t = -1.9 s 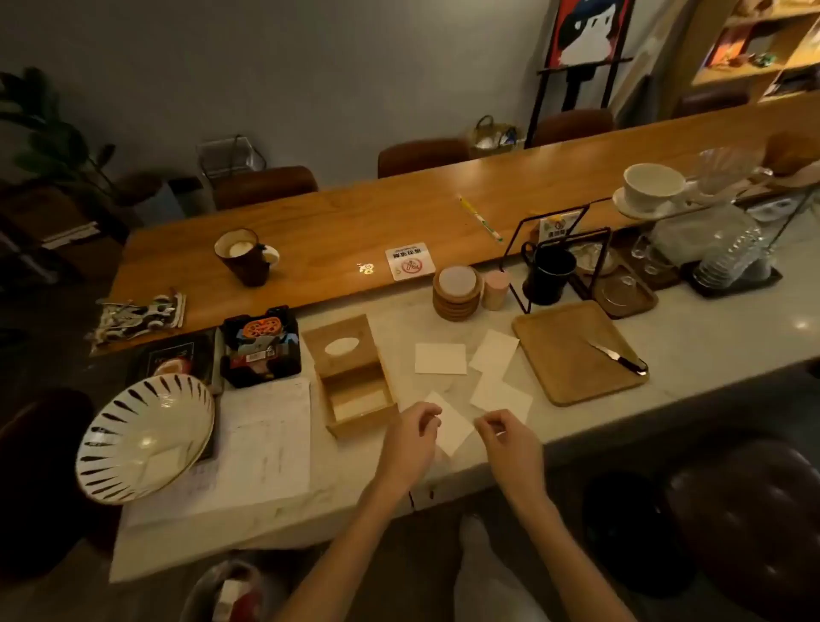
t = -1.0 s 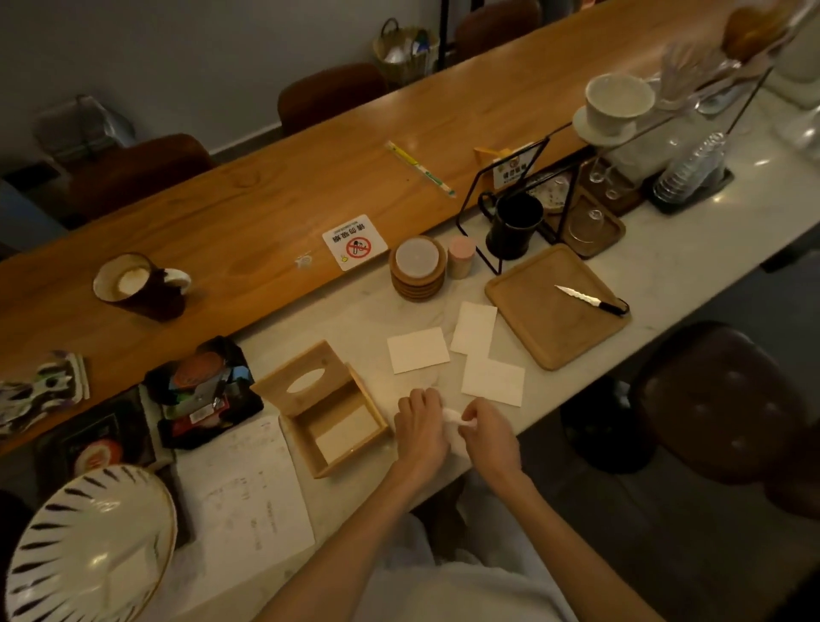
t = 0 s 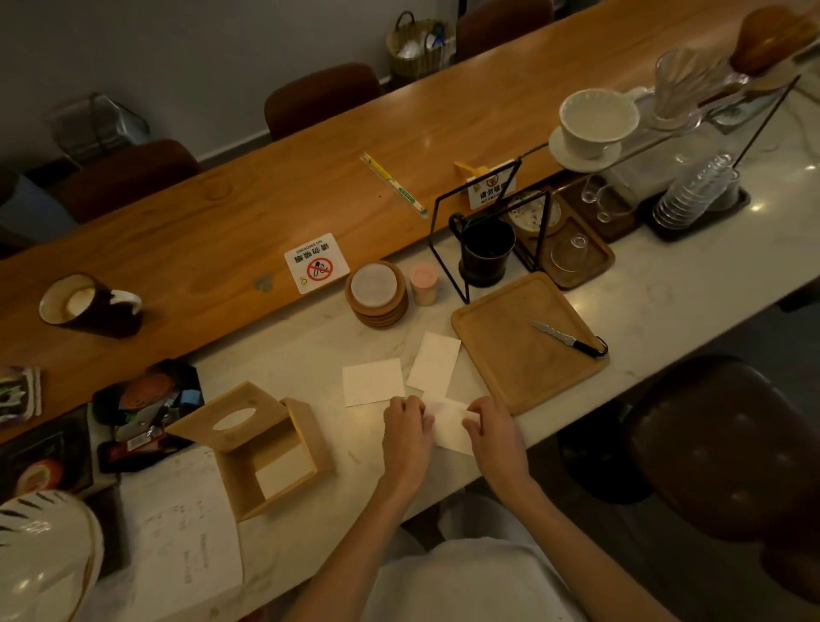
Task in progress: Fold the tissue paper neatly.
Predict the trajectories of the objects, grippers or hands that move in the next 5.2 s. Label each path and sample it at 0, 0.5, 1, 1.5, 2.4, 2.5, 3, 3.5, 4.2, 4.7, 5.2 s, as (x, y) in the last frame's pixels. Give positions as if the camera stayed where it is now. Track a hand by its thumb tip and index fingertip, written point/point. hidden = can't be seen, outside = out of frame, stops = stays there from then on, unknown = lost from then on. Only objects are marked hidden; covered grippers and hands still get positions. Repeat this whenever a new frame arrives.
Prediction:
white folded tissue: (450, 425) (448, 424) (449, 427) (443, 422) (377, 383) (378, 384) (413, 360) (435, 363) (427, 361) (419, 394) (418, 389)
left hand: (430, 409)/(425, 406) (432, 411)/(424, 399) (438, 420)/(434, 404) (423, 429)/(428, 412) (350, 382)/(355, 360) (351, 380)/(355, 361) (409, 376)/(393, 370) (434, 377)/(416, 369) (415, 375)/(407, 360) (405, 405)/(401, 379) (396, 398)/(403, 385)
right hand: (466, 420)/(469, 411) (464, 418)/(473, 402) (461, 418)/(463, 410) (454, 428)/(447, 397) (380, 372)/(382, 349) (381, 372)/(386, 351) (412, 345)/(398, 330) (432, 351)/(416, 333) (434, 367)/(431, 358) (430, 393)/(418, 367) (435, 388)/(425, 383)

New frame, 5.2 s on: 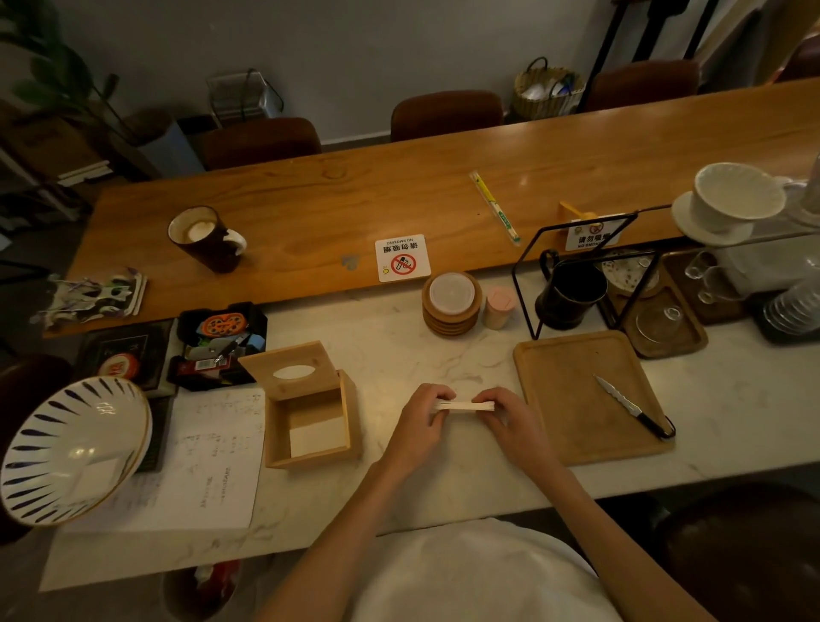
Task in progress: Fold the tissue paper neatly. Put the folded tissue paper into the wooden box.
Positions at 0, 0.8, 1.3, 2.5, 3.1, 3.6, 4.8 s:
white folded tissue: (465, 405) (469, 406) (445, 420) (320, 443) (309, 390) (313, 431) (315, 432)
left hand: (441, 407)/(451, 397) (443, 402)/(449, 393) (420, 411)/(418, 404) (287, 443)/(283, 407) (279, 446)/(278, 410) stops
right hand: (482, 411)/(474, 402) (487, 404)/(487, 392) (453, 424)/(442, 399) (303, 430)/(313, 431) (310, 384)/(308, 371) (315, 419)/(296, 410) (319, 423)/(311, 414)

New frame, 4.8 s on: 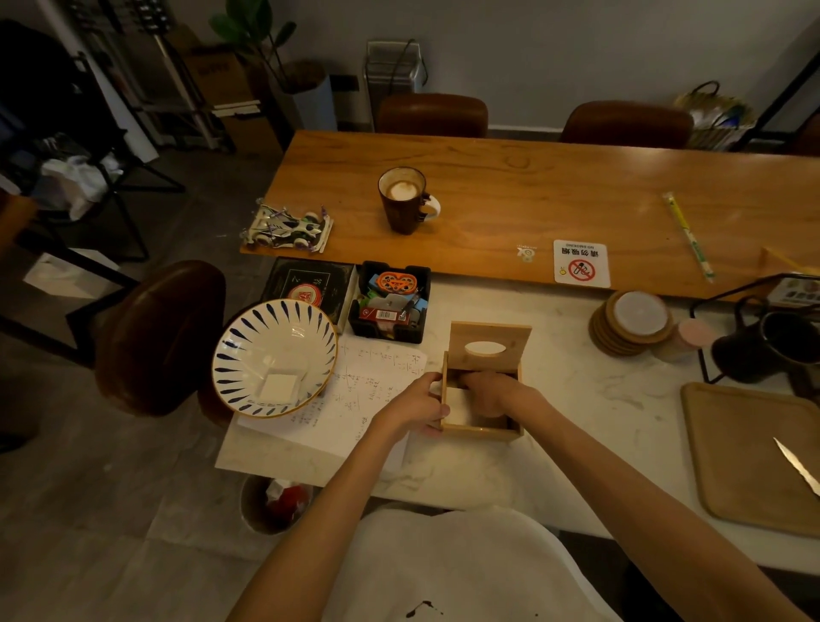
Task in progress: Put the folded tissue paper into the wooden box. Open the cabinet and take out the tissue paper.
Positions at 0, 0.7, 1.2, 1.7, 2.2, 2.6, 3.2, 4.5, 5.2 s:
white folded tissue: (460, 405) (455, 408) (454, 408) (492, 408) (492, 408) (492, 408) hidden hidden hidden
white cabinet door: hidden hidden hidden hidden (377, 485) (377, 485) (377, 485) (397, 526) (313, 577)
left hand: (445, 413)/(444, 378) (444, 412)/(442, 379) (445, 411)/(442, 379) (474, 391)/(454, 368) (465, 445)/(463, 428) (474, 493)/(459, 451) (468, 485)/(464, 466) (435, 557)/(451, 546) outside
right hand: (474, 399)/(459, 387) (467, 410)/(457, 381) (467, 411)/(457, 390) (544, 390)/(518, 374) (543, 480)/(562, 449) (533, 508)/(559, 469) (559, 507)/(545, 489) (481, 557)/(464, 527) outside

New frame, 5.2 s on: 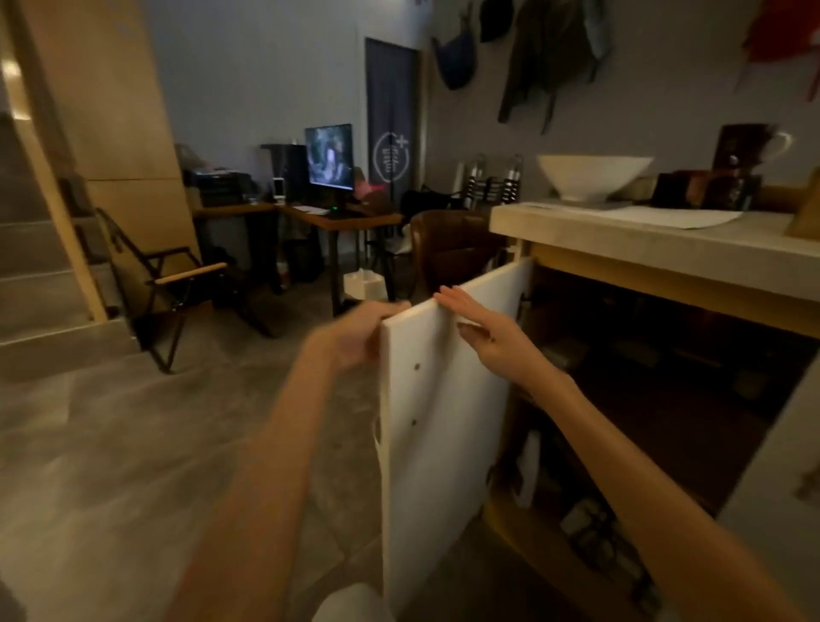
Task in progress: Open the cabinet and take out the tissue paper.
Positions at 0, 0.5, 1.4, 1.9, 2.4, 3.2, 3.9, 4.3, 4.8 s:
white cabinet door: (451, 430) (437, 406) (428, 389) (421, 397) (482, 434) (607, 411) (605, 388) (614, 361) (614, 361)
thick stack of white tissues: hidden (567, 345) (566, 345) (548, 354) (614, 381) outside outside outside outside
left hand: (411, 305)/(423, 327) (471, 276)/(462, 278) (471, 267)/(445, 286) (433, 298)/(425, 305) (473, 387)/(491, 369) (753, 376)/(687, 345) (763, 382)/(690, 341) outside outside
right hand: (461, 332)/(438, 298) (598, 365)/(593, 368) (569, 345)/(572, 349) (554, 358)/(546, 356) (612, 384)/(611, 366) outside outside outside outside

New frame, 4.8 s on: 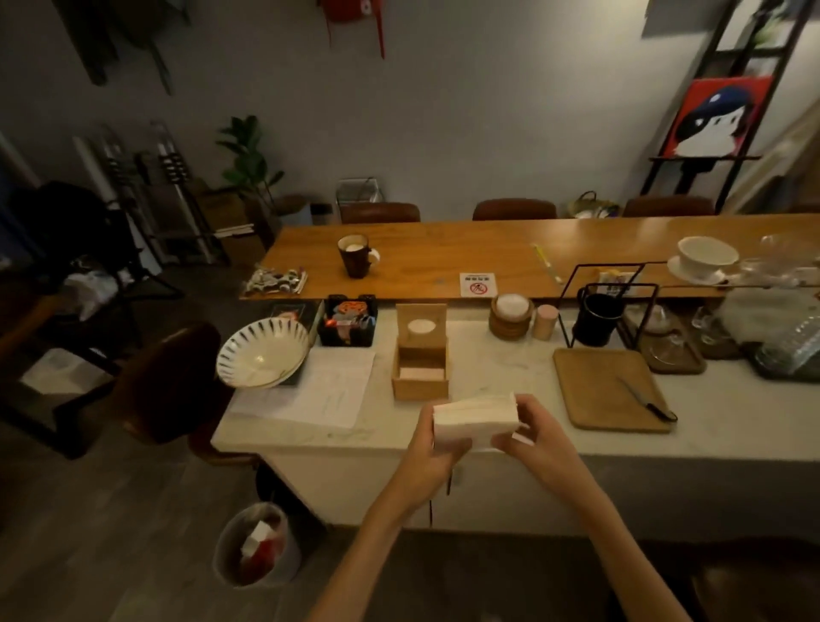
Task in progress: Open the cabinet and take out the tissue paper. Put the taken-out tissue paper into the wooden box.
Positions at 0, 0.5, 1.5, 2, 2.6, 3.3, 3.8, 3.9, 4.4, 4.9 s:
thick stack of white tissues: (475, 419) (512, 356) (505, 358) (506, 357) (474, 382) (407, 349) (408, 368) (406, 371) stops
left hand: (473, 443)/(459, 406) (508, 372)/(499, 354) (499, 375)/(491, 348) (500, 372)/(497, 355) (463, 384)/(456, 370) (393, 375)/(397, 347) (396, 384)/(400, 342) stops
right hand: (492, 441)/(495, 404) (520, 368)/(520, 348) (514, 375)/(518, 352) (516, 374)/(516, 361) (483, 389)/(479, 380) (418, 353)/(404, 338) (418, 373)/(412, 365) (416, 374)/(412, 369) (419, 379)/(412, 371) (417, 386)/(409, 372)

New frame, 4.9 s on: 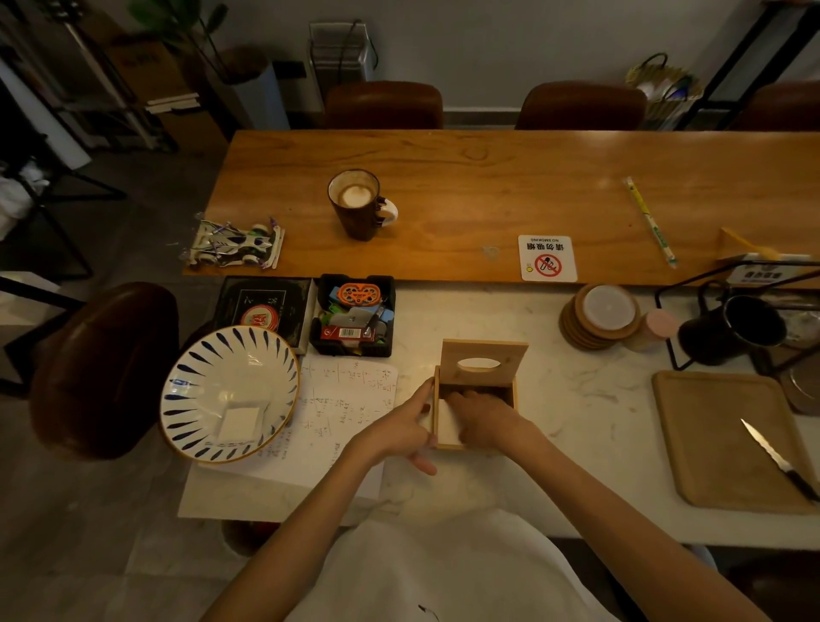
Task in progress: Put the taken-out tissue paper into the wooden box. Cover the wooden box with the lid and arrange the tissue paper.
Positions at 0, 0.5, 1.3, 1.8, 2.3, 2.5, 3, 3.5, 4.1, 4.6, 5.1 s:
thick stack of white tissues: (450, 422) (451, 422) (477, 415) (477, 415) (477, 415) (476, 415) (476, 413) (476, 411) (481, 413) (480, 410) (477, 403)
left hand: (436, 448)/(435, 375) (437, 441)/(438, 372) (452, 363)/(463, 371) (450, 418)/(431, 376) (460, 429)/(433, 372) (455, 431)/(432, 375) (451, 434)/(432, 378) (457, 431)/(449, 372) (468, 412)/(469, 410) (468, 396)/(466, 400) (470, 396)/(463, 386)
right hand: (463, 431)/(447, 398) (468, 430)/(448, 393) (522, 372)/(499, 385) (511, 434)/(511, 387) (491, 390)/(486, 385) (473, 410)/(464, 411) (466, 400)/(471, 403) (497, 420)/(493, 420) (498, 424)/(494, 420) (490, 420)/(490, 403) (489, 394)/(493, 391)

